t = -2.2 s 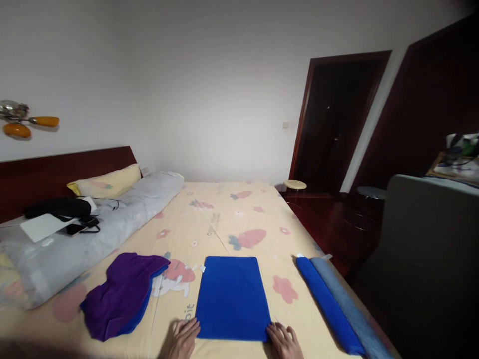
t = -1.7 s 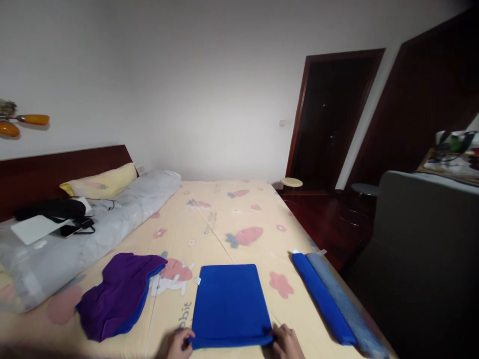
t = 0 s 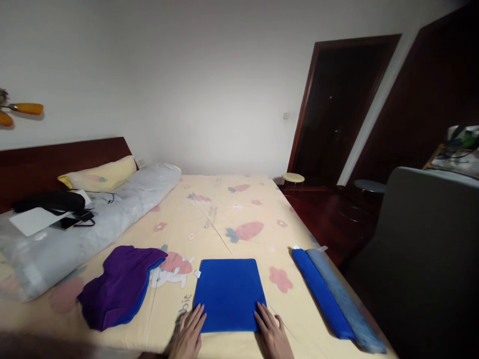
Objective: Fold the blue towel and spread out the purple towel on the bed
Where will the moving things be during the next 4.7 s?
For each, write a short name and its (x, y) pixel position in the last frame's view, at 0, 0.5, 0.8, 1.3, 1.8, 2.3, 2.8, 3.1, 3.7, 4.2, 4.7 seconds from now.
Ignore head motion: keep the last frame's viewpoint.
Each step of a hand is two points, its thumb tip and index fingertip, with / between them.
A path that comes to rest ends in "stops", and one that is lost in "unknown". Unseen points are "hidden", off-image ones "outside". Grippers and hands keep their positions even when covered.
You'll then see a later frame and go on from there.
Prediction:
blue towel: (230, 296) (230, 301) (230, 299) (231, 298) (230, 298) (230, 297) (229, 299) (230, 296) (230, 297) (228, 298) (228, 308)
left hand: (192, 331)/(207, 313) (187, 327)/(197, 317) (194, 319)/(200, 302) (203, 329)/(207, 309) (223, 331)/(228, 311) (192, 323)/(209, 309) (191, 312)/(197, 304) (212, 314)/(220, 293) (208, 319)/(212, 296) (206, 318)/(216, 298) (191, 319)/(198, 308)
right hand: (262, 327)/(253, 311) (268, 324)/(262, 316) (264, 322)/(257, 303) (255, 335)/(255, 312) (239, 331)/(235, 311) (264, 322)/(255, 308) (267, 311)/(263, 302) (246, 312)/(239, 293) (252, 316)/(251, 296) (257, 316)/(250, 296) (267, 316)/(260, 308)

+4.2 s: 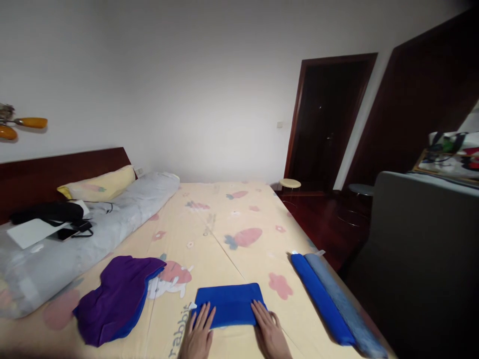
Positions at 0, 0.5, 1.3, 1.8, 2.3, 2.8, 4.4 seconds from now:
blue towel: (229, 306) (229, 317) (229, 309) (228, 306) (235, 295) (256, 311) (325, 289)
left hand: (207, 329)/(217, 307) (192, 330)/(198, 318) (219, 321)/(226, 299) (201, 320)/(208, 298) (213, 318)/(216, 303) (241, 352)/(240, 321) (238, 338)/(233, 321)
right hand: (258, 324)/(250, 304) (268, 324)/(261, 316) (232, 322)/(227, 301) (257, 314)/(249, 295) (257, 290)/(248, 279) (270, 290)/(258, 278) (325, 317)/(344, 299)

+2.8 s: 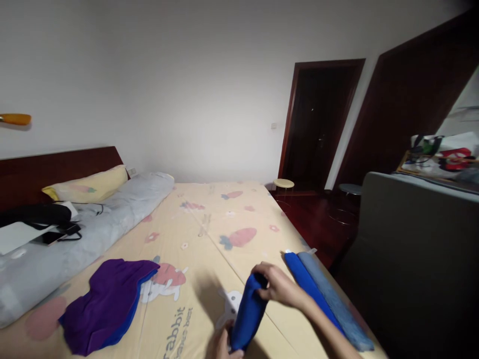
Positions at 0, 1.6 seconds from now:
blue towel: (249, 312) (316, 287)
left hand: (235, 355)/(234, 323) (232, 340)/(227, 324)
right hand: (263, 291)/(252, 279) (316, 314)/(334, 296)

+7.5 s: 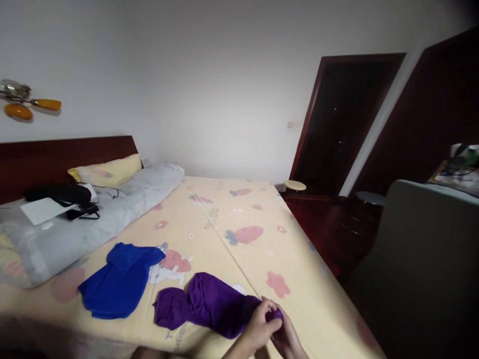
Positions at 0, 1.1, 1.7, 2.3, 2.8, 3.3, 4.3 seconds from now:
purple towel: (215, 306) (237, 305) (246, 306) (245, 314) (251, 315) (249, 304) (249, 226)
left hand: (275, 316)/(279, 309) (183, 297)/(183, 298) (182, 283)/(183, 283) (180, 345)/(194, 326) (175, 326)/(187, 316) (167, 265)/(169, 262) (172, 200)/(170, 201)
right hand: (274, 303)/(266, 301) (290, 296)/(286, 294) (319, 299)/(317, 301) (333, 328)/(332, 331) (355, 334)/(347, 328) (368, 305)/(363, 303) (336, 213)/(336, 213)

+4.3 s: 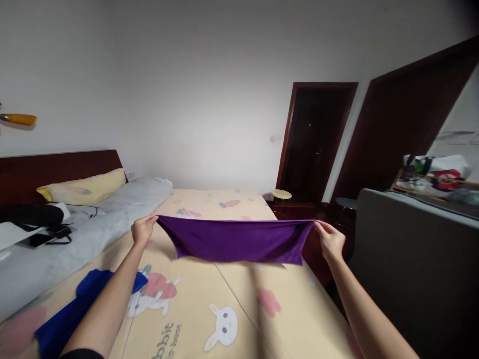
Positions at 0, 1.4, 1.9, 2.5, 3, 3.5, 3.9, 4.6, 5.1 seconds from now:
purple towel: (236, 240) (236, 318) (236, 319) (236, 321) (236, 318) (237, 321) (235, 317) (236, 308) (237, 300)
left hand: (156, 217)/(154, 219) outside unknown

